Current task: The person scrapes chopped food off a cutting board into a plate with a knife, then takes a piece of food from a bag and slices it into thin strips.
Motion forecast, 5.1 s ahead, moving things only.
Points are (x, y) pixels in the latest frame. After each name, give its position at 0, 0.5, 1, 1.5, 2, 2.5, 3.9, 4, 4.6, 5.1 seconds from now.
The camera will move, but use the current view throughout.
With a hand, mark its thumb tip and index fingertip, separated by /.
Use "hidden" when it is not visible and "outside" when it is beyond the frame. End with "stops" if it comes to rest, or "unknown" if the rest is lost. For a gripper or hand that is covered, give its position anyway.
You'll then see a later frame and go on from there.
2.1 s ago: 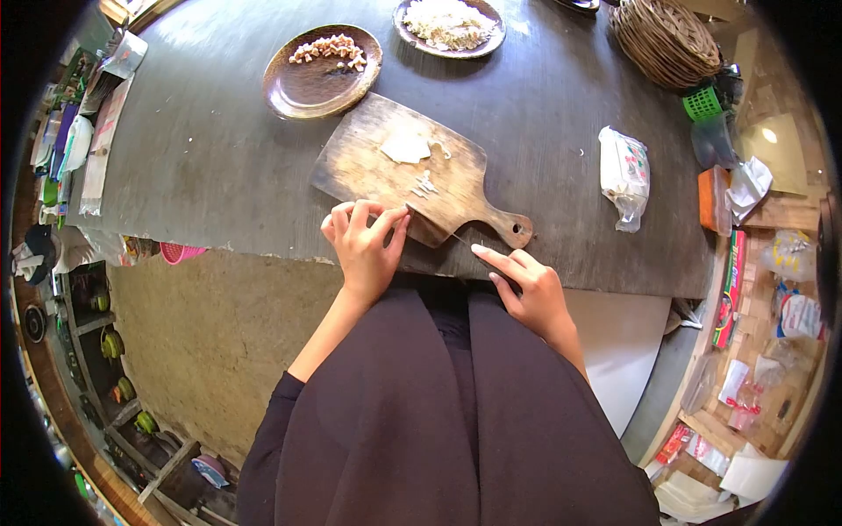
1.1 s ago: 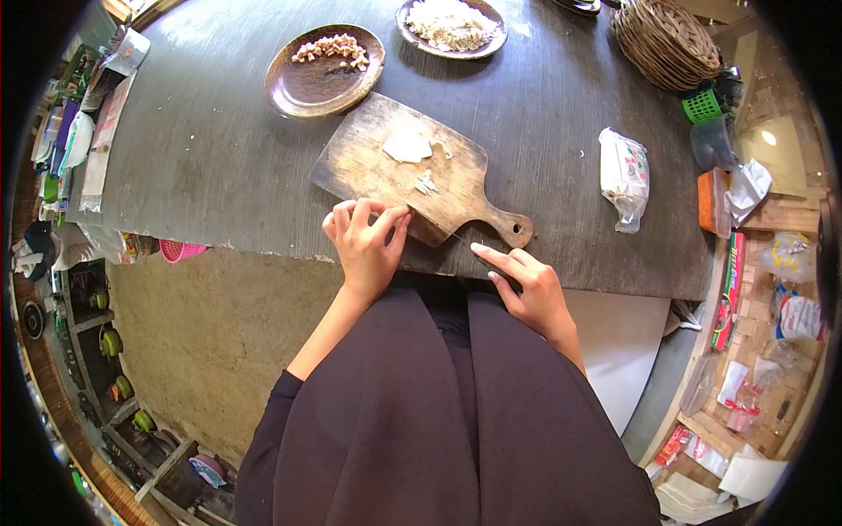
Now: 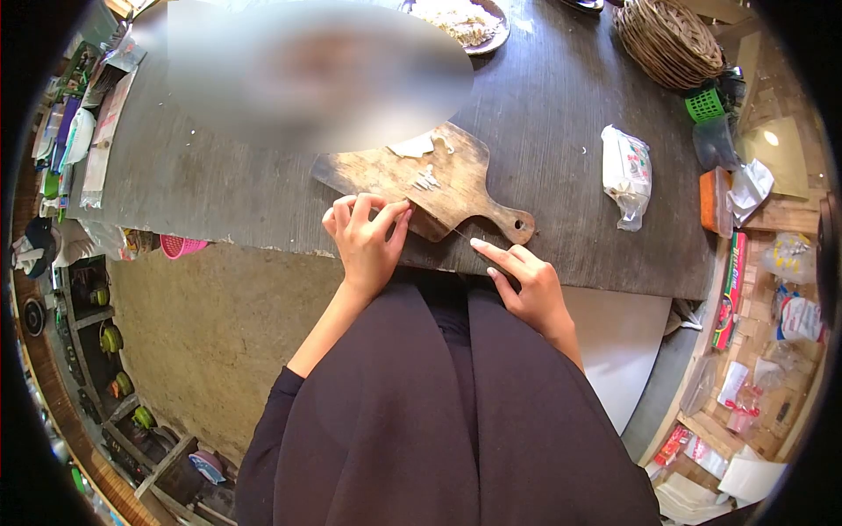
right hand: (492, 271)/(477, 240) (494, 274)/(479, 242) (498, 276)/(482, 246) (494, 270)/(478, 239) (493, 270)/(476, 238) (495, 270)/(478, 241) (488, 285)/(474, 251) (486, 286)/(473, 253) (479, 284)/(467, 253) (491, 279)/(477, 246)

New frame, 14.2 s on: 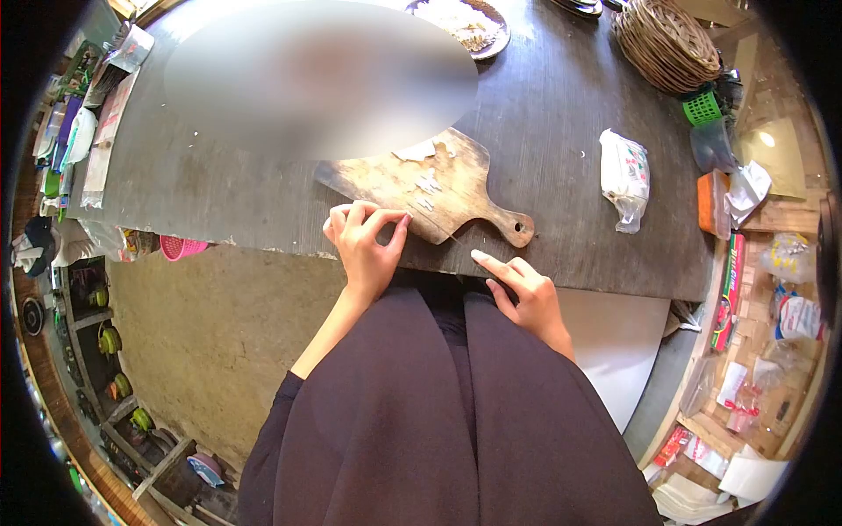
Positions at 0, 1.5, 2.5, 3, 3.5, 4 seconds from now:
dark-handled kitchen knife: (455, 241) (449, 241) (460, 229) (493, 214) (469, 227) (470, 217)
thin white food slice: (407, 214) (423, 203) (428, 192) hidden hidden hidden
thin white food slice: (405, 154) (405, 154) (405, 154) (408, 148) (387, 150) (411, 213)
left hand: (404, 220)/(400, 216) (392, 214)/(367, 179) (382, 200)/(378, 188) (410, 161)/(410, 137) (384, 155)/(376, 149) (401, 212)/(396, 205)
right hand: (490, 283)/(477, 252) (480, 284)/(470, 250) (490, 276)/(478, 240) (511, 265)/(508, 225) (497, 269)/(489, 235) (496, 263)/(486, 228)

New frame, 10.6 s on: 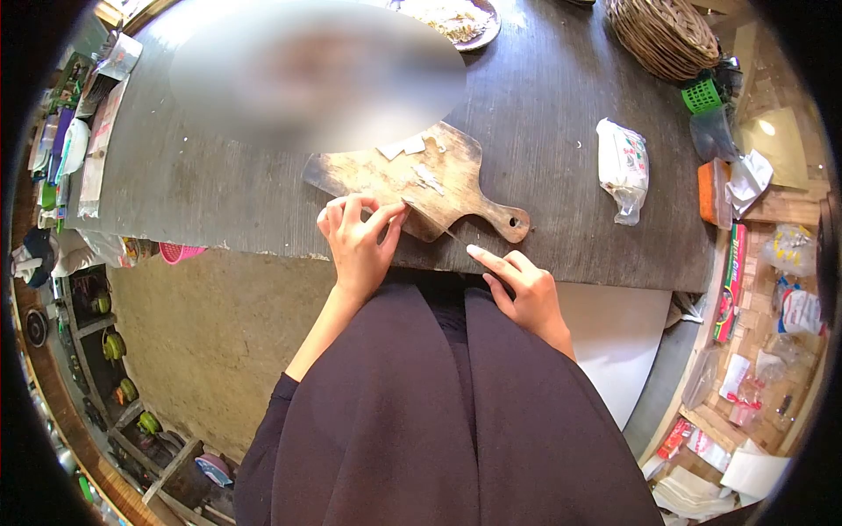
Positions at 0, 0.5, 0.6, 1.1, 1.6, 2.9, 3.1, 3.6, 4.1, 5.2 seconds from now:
dark-handled kitchen knife: (451, 234) (457, 231) (452, 234) (475, 237) (451, 234) (470, 237) (481, 238) (456, 232) stops
right hand: (486, 277)/(473, 247) (490, 273)/(478, 244) (488, 276)/(475, 247) (506, 279)/(495, 253) (488, 274)/(474, 245) (498, 277)/(487, 242) (510, 277)/(497, 239) (490, 273)/(476, 241) (493, 269)/(480, 236) (489, 274)/(476, 243)

